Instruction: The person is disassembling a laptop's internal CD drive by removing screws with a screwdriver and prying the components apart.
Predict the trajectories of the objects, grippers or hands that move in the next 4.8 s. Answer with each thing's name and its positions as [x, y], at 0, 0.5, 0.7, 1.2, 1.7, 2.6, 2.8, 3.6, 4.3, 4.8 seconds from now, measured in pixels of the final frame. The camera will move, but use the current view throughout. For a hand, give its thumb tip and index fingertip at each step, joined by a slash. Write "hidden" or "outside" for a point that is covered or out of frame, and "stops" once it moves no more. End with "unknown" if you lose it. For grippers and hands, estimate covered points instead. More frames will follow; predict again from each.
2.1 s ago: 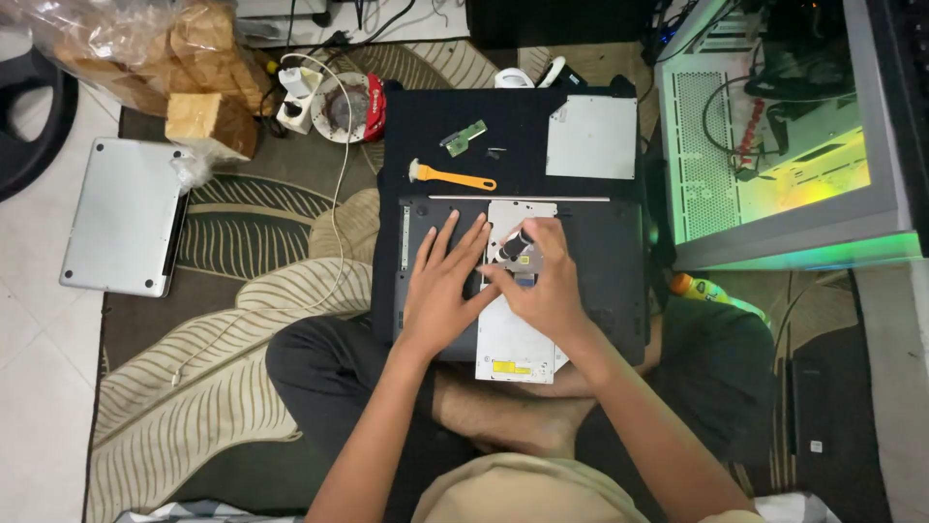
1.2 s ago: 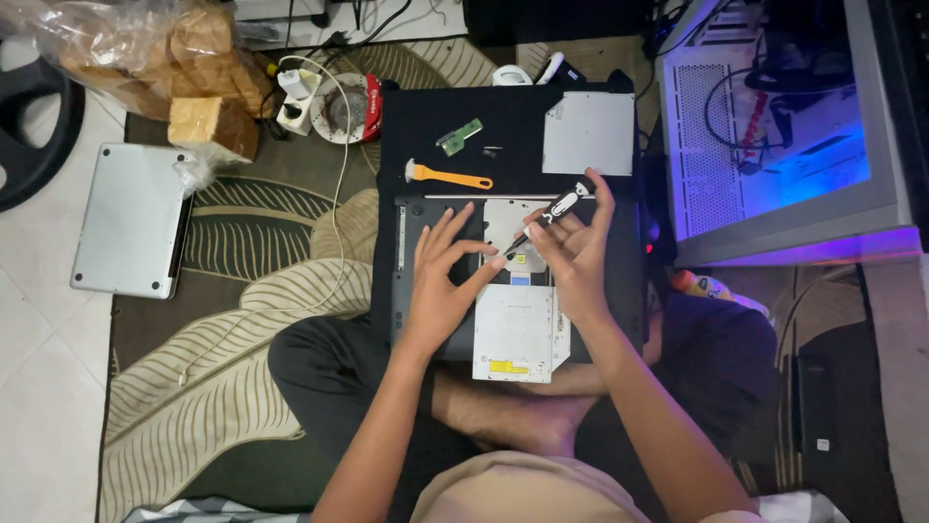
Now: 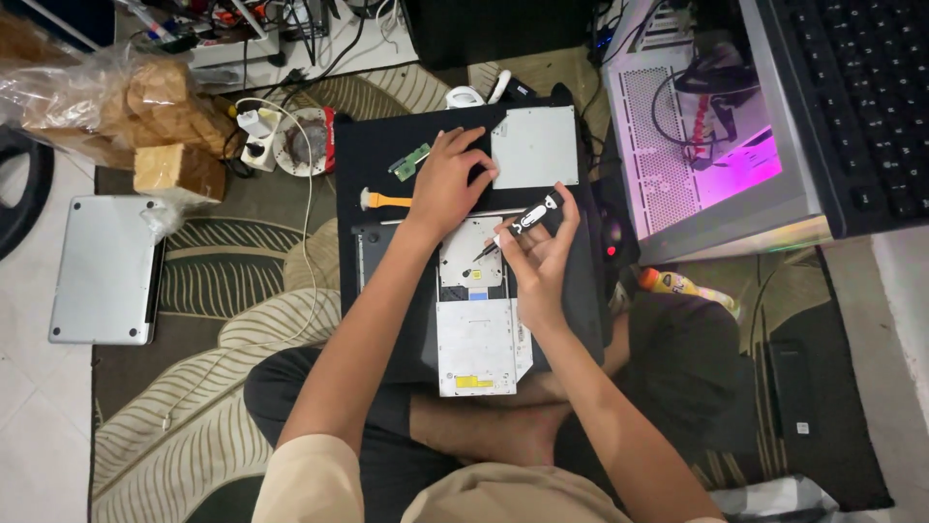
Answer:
black and white screwdriver: [525, 221] [521, 221] [512, 226] [467, 225] [465, 225] [448, 254] [450, 250] stops
left hand: [494, 174]/[489, 171] [430, 255]/[428, 250] [454, 302]/[434, 261] [456, 297]/[431, 257] [453, 297]/[430, 256] [456, 303]/[433, 259] stops
right hand: [506, 234]/[565, 188] [495, 229]/[564, 184] [494, 234]/[557, 186] [447, 242]/[489, 189] [446, 243]/[485, 190] [441, 265]/[444, 234] [437, 261]/[446, 226] [438, 265]/[455, 221] [443, 262]/[448, 227] [444, 259]/[454, 221]

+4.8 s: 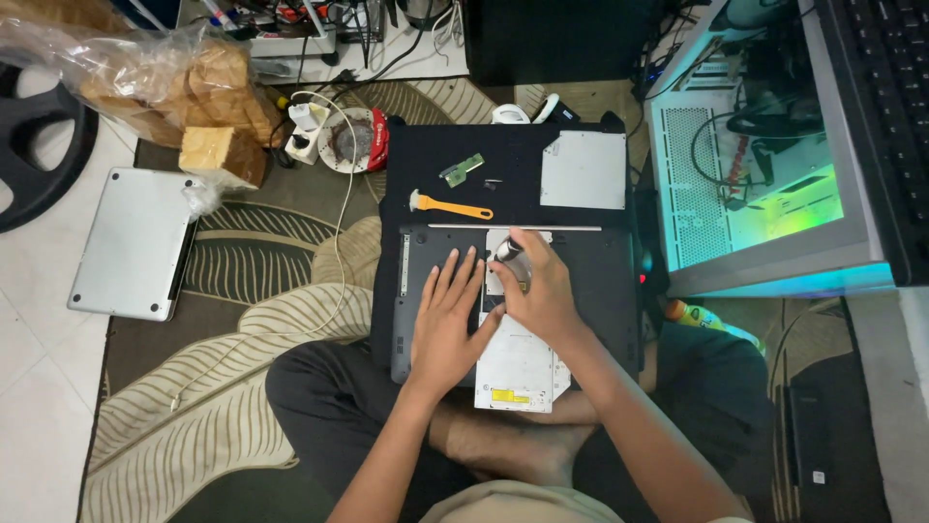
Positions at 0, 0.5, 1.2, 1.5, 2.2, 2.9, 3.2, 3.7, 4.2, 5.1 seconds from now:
black and white screwdriver: [507, 251] [508, 253] [506, 258] [506, 257] [507, 252] [506, 257] [509, 250] [509, 250] [548, 218] [523, 227]
left hand: [505, 308]/[485, 264] [505, 308]/[486, 264] [509, 309]/[489, 266] [504, 309]/[491, 260] [504, 309]/[489, 260] [507, 310]/[489, 267] [507, 311]/[487, 266] [504, 308]/[484, 264] [493, 282]/[485, 255] [501, 286]/[483, 254]
right hand: [493, 264]/[512, 228] [491, 265]/[513, 231] [488, 268]/[509, 235] [490, 268]/[507, 242] [490, 270]/[511, 236] [491, 268]/[509, 236] [497, 266]/[514, 229] [495, 264]/[525, 226] [525, 232]/[575, 179] [505, 249]/[547, 188]

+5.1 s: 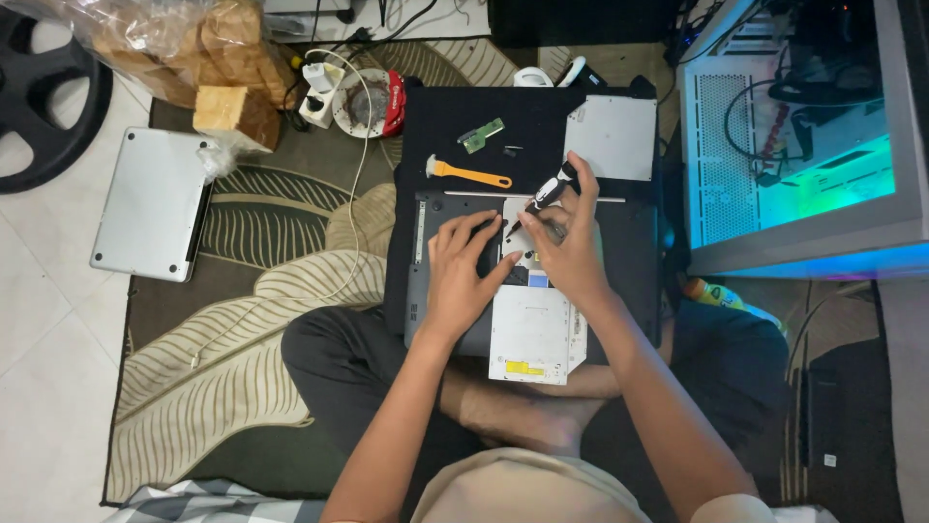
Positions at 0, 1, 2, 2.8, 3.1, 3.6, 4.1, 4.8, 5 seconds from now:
black and white screwdriver: [546, 195] [535, 198] [632, 244] [638, 246] [629, 247] [630, 249] [633, 253] [595, 276] [592, 276]
left hand: [520, 256]/[503, 222] [518, 257]/[501, 220] [561, 191]/[563, 185] [568, 151]/[571, 138] [535, 270]/[534, 198] [524, 268]/[529, 212] [549, 277]/[553, 212] [553, 273]/[561, 217] [551, 273]/[561, 218]
right hand: [526, 217]/[574, 153] [520, 218]/[561, 159] [612, 258]/[677, 213] [626, 252]/[679, 206] [618, 253]/[671, 205] [618, 254]/[667, 207] [623, 255]/[661, 209] [585, 282]/[588, 240] [584, 282]/[585, 242]

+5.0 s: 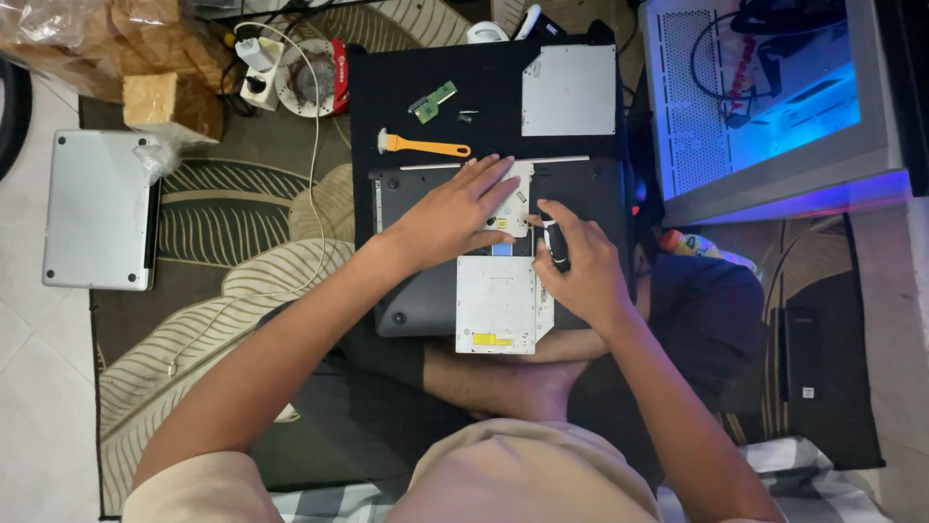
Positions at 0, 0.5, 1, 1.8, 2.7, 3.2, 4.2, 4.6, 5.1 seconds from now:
left hand: [513, 242]/[518, 183] [494, 246]/[479, 171] [487, 246]/[462, 160] [493, 244]/[468, 173] [484, 248]/[471, 190] [460, 219]/[466, 187] [466, 251]/[456, 192] stops
right hand: [548, 247]/[544, 206] [550, 248]/[545, 206] [548, 249]/[545, 206] [551, 243]/[548, 200] [549, 243]/[543, 203] [533, 314]/[509, 285] [490, 235]/[481, 227] [493, 238]/[488, 233] [499, 207]/[497, 199]

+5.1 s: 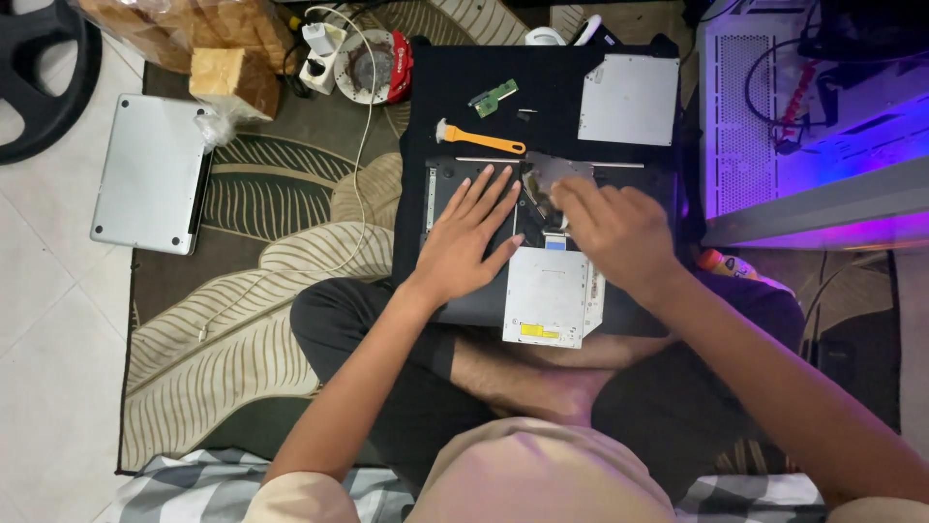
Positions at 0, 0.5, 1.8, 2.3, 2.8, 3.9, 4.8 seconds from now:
black and white screwdriver: hidden hidden [713, 253] [703, 257] [701, 258] [706, 271] [591, 95]
perforated metal drive cover plate: [559, 183] [549, 198] [640, 227] [631, 234] [630, 234] [627, 250] [443, 369]
left hand: [525, 238]/[522, 185] [525, 233]/[521, 190] [533, 213]/[527, 182] [540, 182]/[535, 181] [539, 187]/[534, 189] [548, 234]/[568, 224] [429, 356]/[430, 361]
right hand: [560, 202]/[560, 193] [547, 238]/[541, 235] [686, 227]/[679, 226] [676, 230]/[667, 233] [675, 229]/[668, 229] [677, 255]/[669, 254] [567, 102]/[565, 75]

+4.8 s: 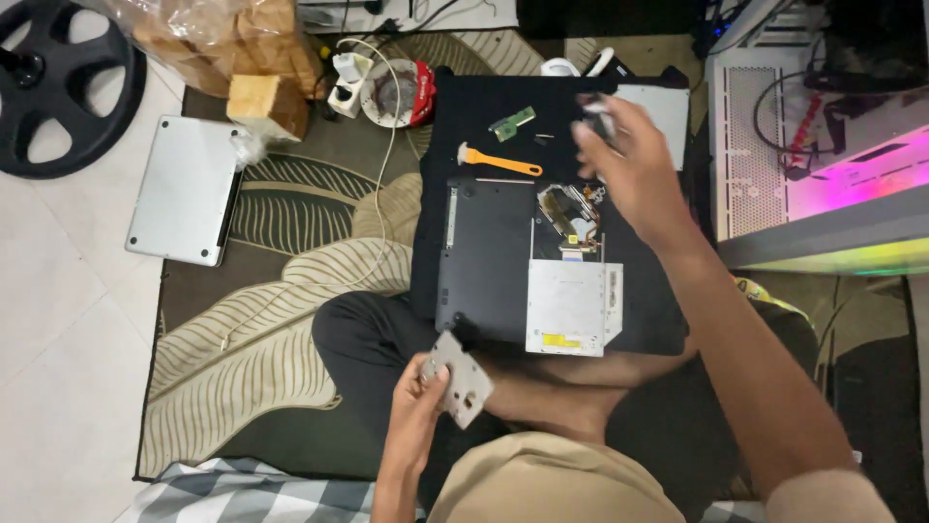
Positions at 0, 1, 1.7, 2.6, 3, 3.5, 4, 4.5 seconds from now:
black and white screwdriver: [602, 122] [505, 137] stops
perforated metal drive cover plate: [457, 379] [434, 414] [487, 388] [601, 332] [583, 316] [574, 301] [598, 319] [594, 315]
small orange-handled brush: [499, 161] [487, 160] [645, 331] [657, 329] [619, 326] [599, 365] [633, 318] [646, 316]
left hand: [444, 366]/[445, 371] [440, 376]/[449, 376] [446, 354]/[473, 333] [555, 276]/[619, 260] [541, 271]/[598, 257] [513, 254]/[590, 236] [553, 267]/[619, 253] [555, 262]/[617, 248]
right hand: [581, 129]/[578, 105] [485, 169]/[494, 163] [625, 331]/[611, 315] [620, 314]/[616, 320] [592, 318]/[588, 333] [580, 358]/[572, 366] [623, 320]/[609, 335] [621, 305]/[615, 322]

